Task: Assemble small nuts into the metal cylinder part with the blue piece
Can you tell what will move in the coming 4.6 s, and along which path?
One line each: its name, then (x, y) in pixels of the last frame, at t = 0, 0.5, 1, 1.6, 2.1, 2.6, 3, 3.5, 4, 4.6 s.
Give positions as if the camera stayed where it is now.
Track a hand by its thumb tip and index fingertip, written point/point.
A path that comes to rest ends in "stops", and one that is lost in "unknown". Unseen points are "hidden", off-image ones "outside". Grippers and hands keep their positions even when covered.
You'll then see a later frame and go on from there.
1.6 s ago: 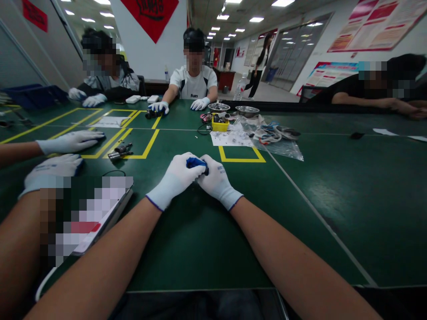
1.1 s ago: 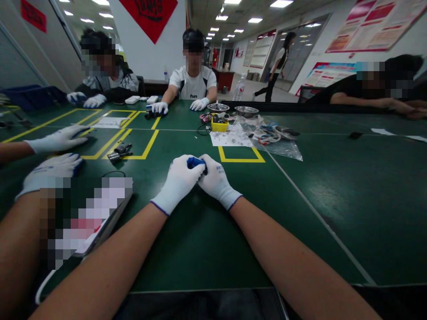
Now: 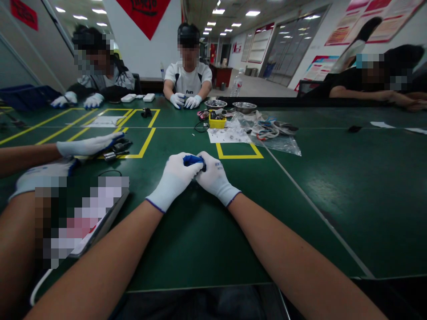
left hand: (201, 165)/(199, 163) (202, 167)/(200, 165) (200, 165)/(198, 163) (200, 167)/(198, 168) (198, 168)/(198, 165) (199, 168)/(194, 165) (199, 167)/(193, 161) (201, 168)/(203, 150) stops

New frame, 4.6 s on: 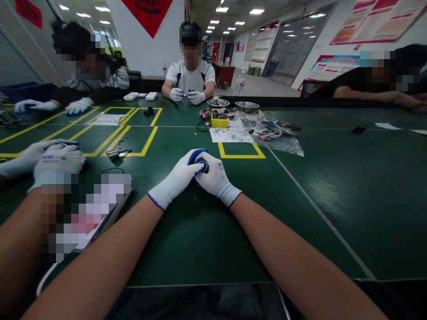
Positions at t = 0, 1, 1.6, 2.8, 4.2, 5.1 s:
left hand: (203, 165)/(208, 150) (191, 170)/(186, 168) (196, 170)/(192, 155) (190, 169)/(189, 167) (190, 170)/(196, 168) (192, 172)/(192, 172)

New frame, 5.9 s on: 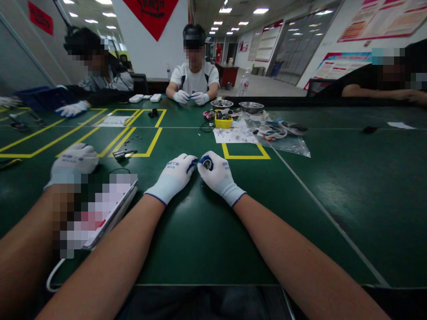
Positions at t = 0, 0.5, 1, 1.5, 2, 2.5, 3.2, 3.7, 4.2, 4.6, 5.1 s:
metal cylinder part: (207, 164) (206, 161) (204, 162) (203, 162) (204, 160) (203, 160) (204, 160) (200, 163) (196, 167) (196, 167) (201, 163)
right hand: (199, 163)/(203, 166) (200, 165)/(201, 160) (197, 164)/(199, 163) (197, 166)/(198, 163) (196, 162)/(198, 159) (198, 164)/(197, 156) (198, 163)/(197, 158) (195, 167)/(194, 161) (192, 171)/(189, 164) (193, 171)/(190, 165) (196, 166)/(195, 162)

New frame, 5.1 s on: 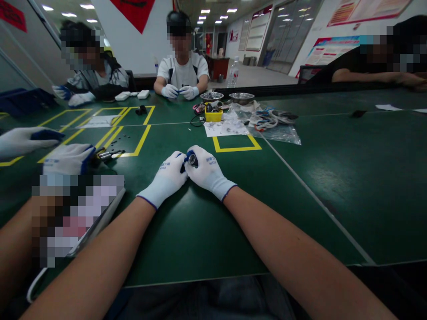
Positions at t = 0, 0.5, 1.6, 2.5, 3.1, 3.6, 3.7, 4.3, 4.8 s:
metal cylinder part: (191, 159) (191, 160) (204, 152) (201, 152) (199, 155) stops
left hand: (186, 169)/(189, 166) (188, 170)/(191, 168) (187, 171)/(197, 167) (193, 171)/(193, 172) (192, 173)/(193, 171) (187, 166)/(189, 162) (184, 161)/(187, 157) (189, 157)/(188, 152) (189, 158)/(188, 150)
right hand: (186, 163)/(185, 159) (187, 164)/(185, 161) (195, 153)/(196, 150) (194, 154)/(195, 151) (193, 158)/(192, 154) stops

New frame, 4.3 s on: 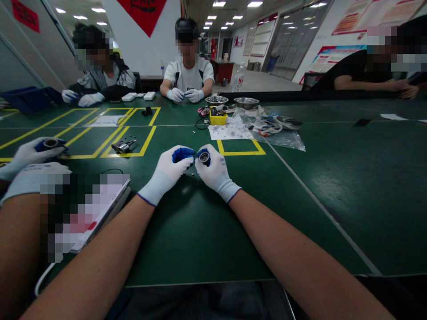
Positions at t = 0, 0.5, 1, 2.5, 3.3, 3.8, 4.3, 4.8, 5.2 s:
metal cylinder part: (204, 157) (203, 157) (199, 162) (197, 165) (197, 166) (197, 166) (197, 166) (202, 158) (204, 157)
left hand: (194, 159)/(193, 154) (194, 160)/(194, 152) (197, 161)/(191, 160) (192, 161)/(190, 163) (192, 162)/(191, 170) (191, 161)/(190, 167) (192, 160)/(192, 168) (207, 168)/(207, 159) (205, 166)/(207, 154)
right hand: (196, 159)/(198, 157) (197, 159)/(197, 155) (193, 166)/(191, 158) (190, 166)/(185, 155) (191, 167)/(184, 158) (190, 167)/(185, 156) (191, 168)/(183, 156) (197, 160)/(194, 149) (198, 159)/(195, 146)

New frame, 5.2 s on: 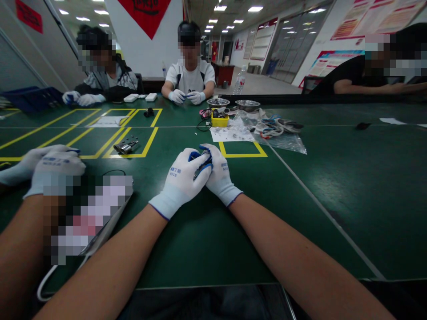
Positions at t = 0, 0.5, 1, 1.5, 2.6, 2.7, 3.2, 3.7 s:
metal cylinder part: (206, 159) (205, 158) (204, 159) (202, 160) (180, 158) (181, 158) (177, 149) (176, 139)
left hand: (208, 168)/(209, 156) (204, 163)/(204, 163) (204, 164)/(200, 155) (201, 165)/(201, 154) (183, 161)/(179, 155) (185, 162)/(179, 161) (185, 159)/(179, 155) (187, 145)/(178, 143)
right hand: (200, 161)/(198, 147) (200, 160)/(196, 149) (199, 161)/(197, 139) (201, 162)/(200, 135) (196, 161)/(197, 148) (197, 161)/(196, 149) (197, 159)/(196, 152) (196, 159)/(194, 157)

